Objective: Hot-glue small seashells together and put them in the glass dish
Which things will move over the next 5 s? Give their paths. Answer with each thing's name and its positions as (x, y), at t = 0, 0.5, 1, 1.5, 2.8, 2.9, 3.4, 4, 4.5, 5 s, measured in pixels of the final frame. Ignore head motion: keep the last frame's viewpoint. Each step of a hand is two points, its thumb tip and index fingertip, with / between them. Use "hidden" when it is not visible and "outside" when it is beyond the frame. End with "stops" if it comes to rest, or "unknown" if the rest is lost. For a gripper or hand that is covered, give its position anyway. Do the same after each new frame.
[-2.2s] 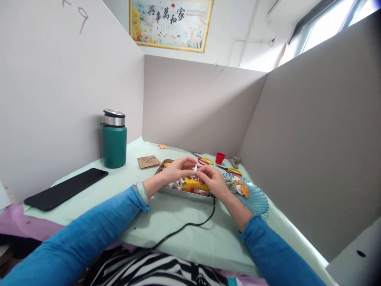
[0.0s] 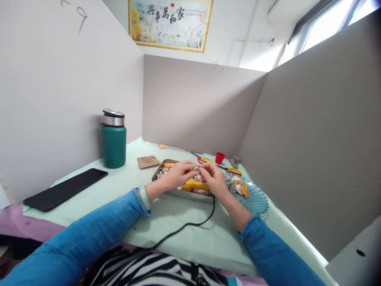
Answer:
yellow hot glue gun: (194, 185) (194, 185) (194, 185) (194, 185) (197, 172) (203, 161) (205, 164) (203, 167) (203, 172) (204, 165)
white seashell: (197, 169) (197, 168) (198, 168) (198, 168) (181, 155) (180, 155) (184, 160) (181, 160) (181, 158) (184, 161)
left hand: (197, 172)/(203, 169) (197, 169)/(199, 172) (196, 170)/(201, 170) (197, 170)/(200, 173) (183, 156)/(184, 156) (182, 156)/(183, 155) (185, 161)/(185, 159) (183, 160)/(183, 160) (183, 156)/(183, 159) (186, 157)/(186, 161)
right hand: (200, 168)/(202, 171) (199, 170)/(200, 172) (199, 170)/(201, 173) (199, 170)/(200, 173) (198, 176)/(197, 174) (202, 167)/(202, 168) (200, 172)/(195, 170) (199, 173)/(199, 172) (200, 178)/(203, 179) (200, 174)/(200, 175)

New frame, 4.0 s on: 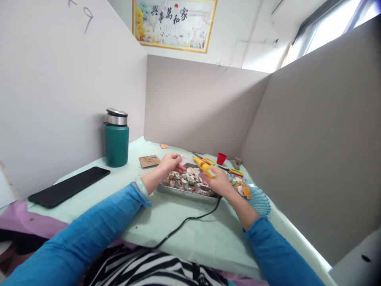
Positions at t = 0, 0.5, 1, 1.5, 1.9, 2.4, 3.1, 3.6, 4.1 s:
right hand: (200, 174)/(200, 172) (202, 178)/(204, 180) (201, 174)/(202, 175) (201, 172)/(200, 170) stops

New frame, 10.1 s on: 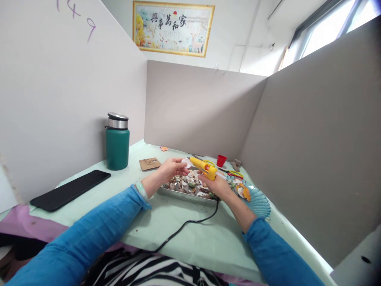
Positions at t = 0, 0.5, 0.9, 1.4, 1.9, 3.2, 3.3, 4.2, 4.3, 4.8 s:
yellow hot glue gun: (205, 168) (205, 168) (205, 168) (204, 169) (204, 169) (196, 181) (193, 180) stops
white seashell: (187, 163) (187, 163) (187, 163) (186, 162) (186, 163) (185, 164) (186, 164) (186, 166) (187, 166) (179, 159)
left hand: (189, 164)/(190, 165) (190, 165)/(190, 166) (190, 164)/(189, 165) (187, 163)/(187, 164) (187, 164)/(187, 164) (188, 165)/(187, 166) (188, 166)/(188, 166) (190, 168)/(189, 167) (189, 168)/(189, 167) (182, 160)/(182, 159)
right hand: (199, 176)/(198, 174) (199, 176)/(199, 174) (199, 176)/(199, 174) (199, 176)/(199, 175) (199, 177)/(198, 175) (199, 186)/(199, 179) (198, 185)/(198, 182) (194, 191)/(192, 192) (195, 188)/(194, 190) (182, 178)/(183, 174)

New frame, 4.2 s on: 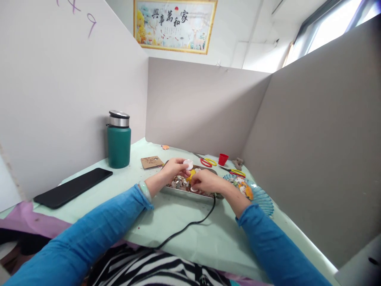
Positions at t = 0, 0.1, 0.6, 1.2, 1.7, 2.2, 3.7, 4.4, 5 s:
white seashell: (188, 164) (188, 164) (181, 158) (182, 158) (182, 156) (188, 163) (190, 166) stops
left hand: (191, 166)/(191, 166) (191, 166)/(191, 166) (184, 158)/(183, 158) (185, 159)/(184, 159) (185, 157)/(184, 157) (190, 164)/(190, 165) (192, 163)/(192, 167) stops
right hand: (196, 189)/(194, 191) (197, 187)/(196, 189) (184, 176)/(184, 173) (184, 180)/(182, 176) (186, 169)/(186, 169) (197, 163)/(198, 163) (195, 163)/(195, 162) stops

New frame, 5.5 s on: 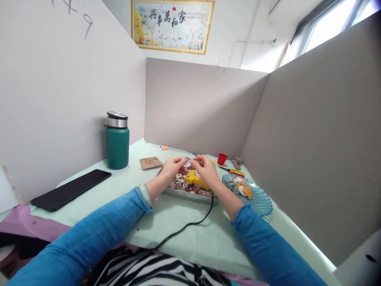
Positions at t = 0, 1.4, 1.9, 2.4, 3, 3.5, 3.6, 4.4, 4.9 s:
right hand: (192, 161)/(193, 162) (190, 169)/(191, 163) (189, 171)/(186, 159) (188, 172)/(186, 162) (188, 171)/(187, 162) (192, 168)/(192, 158) stops

